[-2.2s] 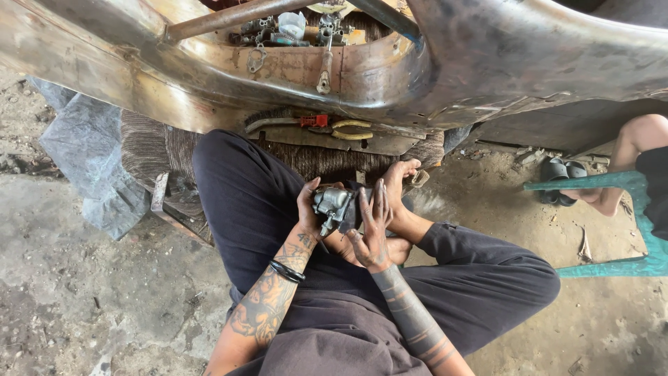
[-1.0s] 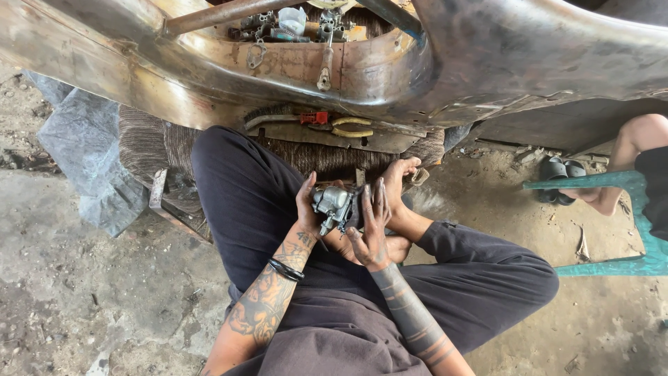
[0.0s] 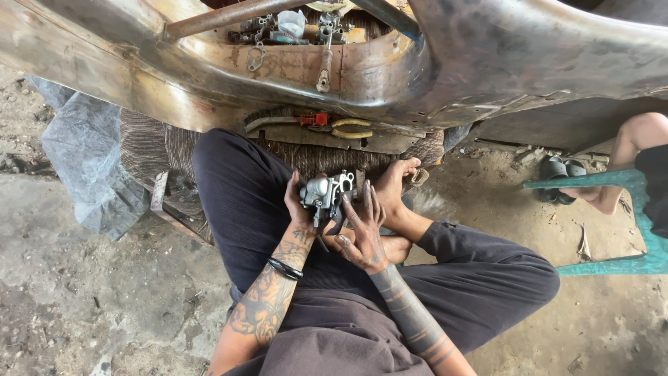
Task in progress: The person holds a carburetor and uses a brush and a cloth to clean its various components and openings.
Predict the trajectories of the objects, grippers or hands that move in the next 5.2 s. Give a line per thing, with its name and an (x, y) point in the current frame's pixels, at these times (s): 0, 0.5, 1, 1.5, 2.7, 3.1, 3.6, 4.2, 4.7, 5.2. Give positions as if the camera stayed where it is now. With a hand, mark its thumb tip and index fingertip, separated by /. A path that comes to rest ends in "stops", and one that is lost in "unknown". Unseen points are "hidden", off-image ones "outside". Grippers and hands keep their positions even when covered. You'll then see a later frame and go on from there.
silver metal carburetor: (327, 194) (332, 206) (329, 200) (331, 201) (327, 198) (329, 205) (326, 203) (334, 208) (333, 203) (338, 205)
dark gray cloth: (347, 209) (356, 208) (344, 213) (356, 208) (347, 211) (355, 210) (344, 215) (357, 211) (360, 211) (414, 203)
left hand: (296, 174)/(324, 179) (313, 175)/(342, 184) (313, 174)/(335, 181) (310, 174)/(337, 180) (307, 176)/(332, 177) (315, 178)/(339, 182) (312, 178)/(337, 181) (319, 177)/(341, 185) (313, 177)/(335, 181) (318, 178)/(334, 185)
right hand: (333, 241)/(343, 196) (350, 226)/(371, 184) (332, 241)/(345, 193) (345, 227)/(360, 187) (334, 232)/(350, 191) (342, 228)/(368, 184) (323, 243)/(346, 191) (351, 222)/(367, 188) (366, 205)/(371, 181) (452, 203)/(465, 179)

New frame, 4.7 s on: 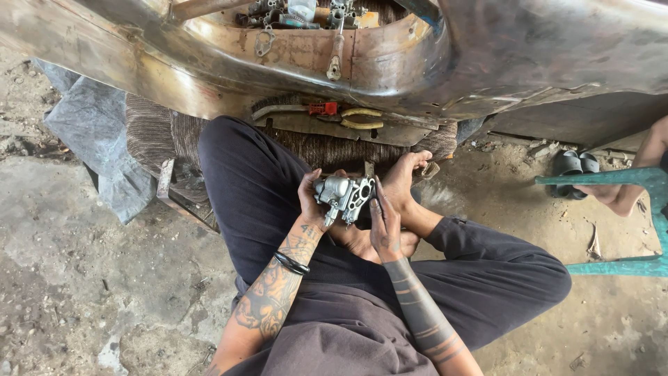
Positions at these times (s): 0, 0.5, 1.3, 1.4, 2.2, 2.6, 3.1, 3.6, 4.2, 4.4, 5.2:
silver metal carburetor: (341, 196) (347, 199) (331, 193) (326, 189) (343, 198) (329, 187) (333, 191) (344, 198) (345, 198) (333, 189) (338, 192)
dark gray cloth: (369, 206) (427, 200) (351, 188) (351, 185) (372, 189) (355, 186) (360, 186) (370, 196) (372, 194) (357, 183) (364, 184)
right hand: (375, 200)/(381, 175) (466, 202)/(482, 177) (339, 215)/(349, 184) (341, 213)/(345, 189) (365, 206)/(377, 176) (336, 224)/(345, 193) (335, 232)/(354, 187) (349, 220)/(375, 178) (357, 222)/(373, 180) (338, 237)/(349, 188) (352, 220)/(364, 179)

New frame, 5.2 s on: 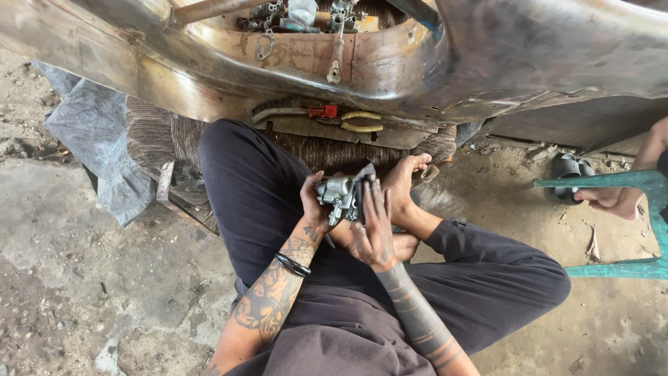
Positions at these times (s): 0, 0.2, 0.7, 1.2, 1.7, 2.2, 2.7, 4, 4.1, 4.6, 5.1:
dark gray cloth: (363, 188) (367, 198) (365, 197) (366, 197) (368, 196) (369, 198) (370, 198) (370, 193) (366, 193) (363, 195) (383, 200)
right hand: (351, 224)/(363, 183) (350, 227)/(368, 184) (347, 230)/(367, 184) (347, 230)/(367, 185) (346, 230)/(369, 184) (346, 229)/(369, 184) (348, 229)/(371, 184) (369, 204)/(372, 185) (359, 211)/(367, 185) (358, 212)/(363, 189) (384, 200)/(384, 194)

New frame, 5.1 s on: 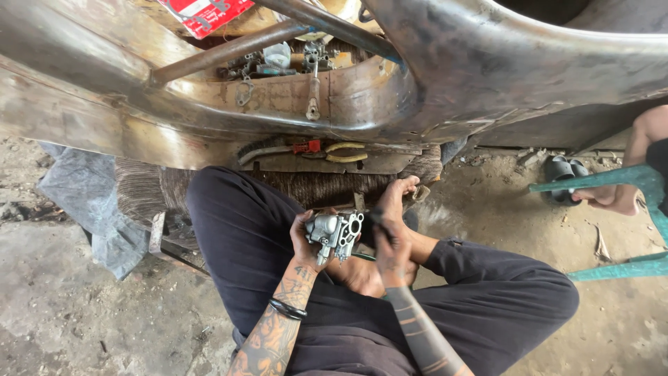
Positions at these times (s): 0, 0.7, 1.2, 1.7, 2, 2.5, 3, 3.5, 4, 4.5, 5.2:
dark gray cloth: (375, 227) (334, 250) (364, 234) (372, 223) (352, 241) (363, 229) (367, 226) (381, 224) (380, 224) (367, 224) (375, 222)
right hand: (376, 226)/(375, 221) (346, 254)/(336, 244) (366, 235)/(363, 226) (379, 227)/(376, 221) (357, 246)/(351, 237) (368, 238)/(363, 226) (373, 234)/(367, 223) (381, 227)/(376, 216) (383, 226)/(379, 216) (372, 230)/(368, 221) (378, 227)/(374, 217)

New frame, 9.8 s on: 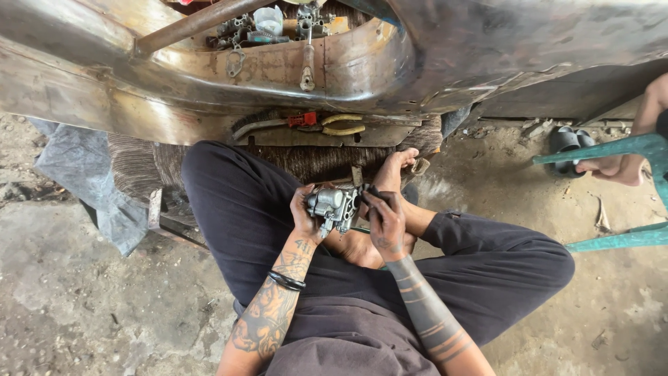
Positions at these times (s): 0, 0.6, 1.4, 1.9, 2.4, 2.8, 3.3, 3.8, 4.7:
dark gray cloth: (371, 198) (360, 199) (353, 202) (353, 209) (358, 211) (342, 210) (373, 207) (343, 204) (345, 203)
left hand: (312, 183)/(323, 190) (312, 181)/(321, 190) (320, 182)/(323, 187) (326, 186)/(330, 189) (323, 182)/(329, 189) (317, 182)/(322, 188) (324, 183)/(329, 186) (317, 181)/(320, 187) (324, 180)/(327, 188)
right hand: (373, 204)/(362, 192) (365, 206)/(354, 196) (357, 211)/(344, 203) (354, 215)/(349, 211) (365, 212)/(352, 200) (351, 219)/(340, 202) (376, 208)/(367, 205) (350, 215)/(337, 200) (353, 212)/(340, 196)

